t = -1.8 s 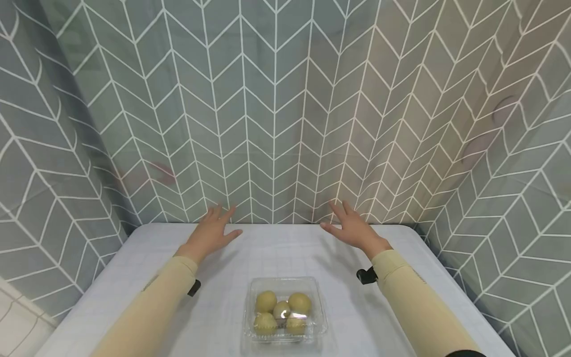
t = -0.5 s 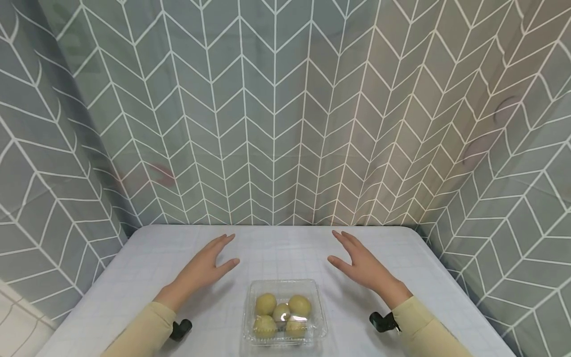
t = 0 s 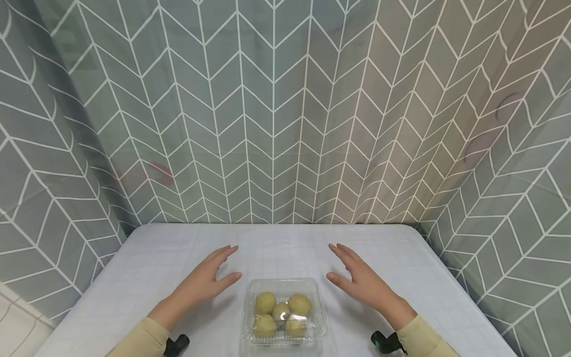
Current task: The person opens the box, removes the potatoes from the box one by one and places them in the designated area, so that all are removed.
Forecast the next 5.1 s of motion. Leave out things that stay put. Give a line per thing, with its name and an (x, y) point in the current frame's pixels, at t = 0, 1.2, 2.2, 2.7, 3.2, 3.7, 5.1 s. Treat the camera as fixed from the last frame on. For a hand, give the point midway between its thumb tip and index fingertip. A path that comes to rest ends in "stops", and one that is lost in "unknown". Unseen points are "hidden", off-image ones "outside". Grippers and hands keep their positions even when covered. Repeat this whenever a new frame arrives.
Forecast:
left hand: (236, 262) (248, 300) (251, 319) (251, 320) (251, 319) (251, 318) (250, 293)
right hand: (328, 262) (317, 302) (313, 320) (313, 320) (313, 320) (312, 320) (317, 293)

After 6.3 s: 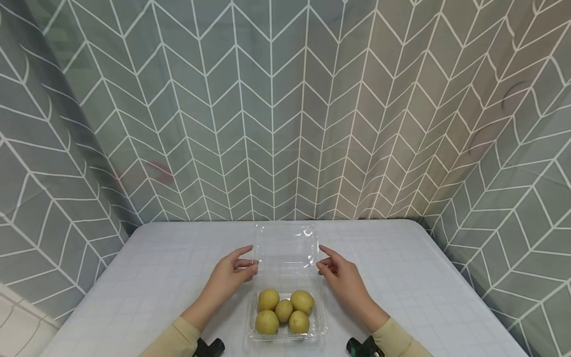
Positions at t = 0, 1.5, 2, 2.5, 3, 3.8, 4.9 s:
yellow potato: (302, 301) (302, 301) (302, 301) (302, 301) (302, 301) (302, 302) (304, 283)
left hand: (253, 260) (249, 292) (251, 311) stops
right hand: (317, 259) (315, 265) (316, 266) (317, 267) (301, 294) (298, 308) (297, 289)

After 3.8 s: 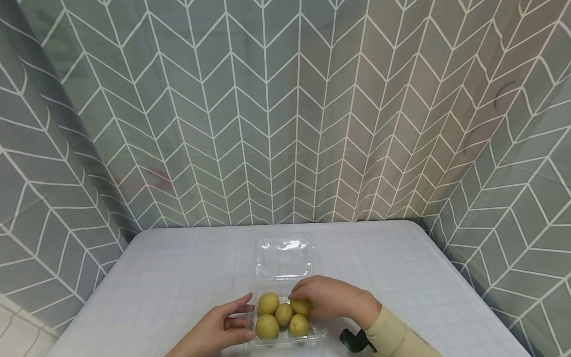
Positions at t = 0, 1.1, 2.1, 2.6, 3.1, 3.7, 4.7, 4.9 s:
yellow potato: (301, 304) (302, 286) (323, 269) (338, 267) (349, 266) (356, 268) stops
right hand: (298, 311) (296, 291) (318, 272) (333, 269) (346, 268) (353, 268) stops

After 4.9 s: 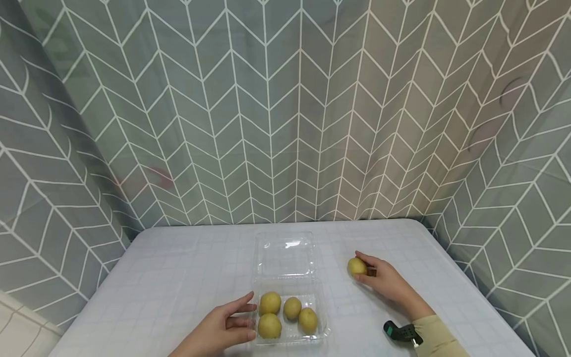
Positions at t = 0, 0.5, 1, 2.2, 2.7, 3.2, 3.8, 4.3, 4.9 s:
yellow potato: (308, 319) (308, 319) (308, 319) (308, 319) (308, 319) (308, 319) (307, 321) (302, 317) (302, 300)
right hand: (355, 267) (360, 261) (359, 254) (316, 279) (303, 303) (304, 320) (304, 328) (299, 325) (298, 306)

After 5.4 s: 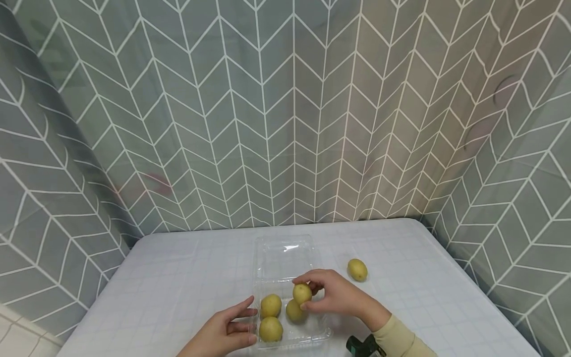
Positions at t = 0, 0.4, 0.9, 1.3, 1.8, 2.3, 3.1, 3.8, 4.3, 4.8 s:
yellow potato: (302, 294) (303, 288) (312, 282) (323, 278) (338, 271) (355, 265) (374, 260) (384, 262) (387, 263) (389, 266)
right hand: (296, 299) (297, 293) (306, 286) (317, 280) (333, 274) (350, 268) (371, 261) (381, 262) (385, 264) (386, 266)

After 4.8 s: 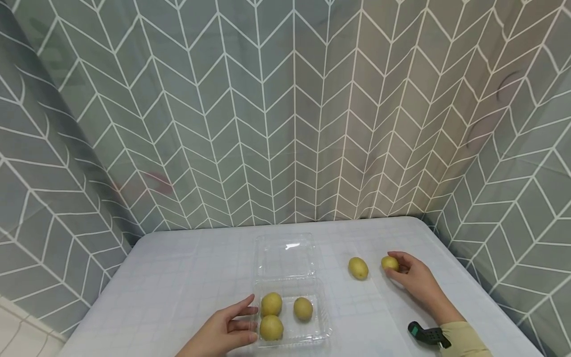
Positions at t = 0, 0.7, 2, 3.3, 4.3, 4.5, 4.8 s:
right hand: (387, 265) (386, 265) (386, 262) (396, 247) (358, 254) (349, 257) (338, 263)

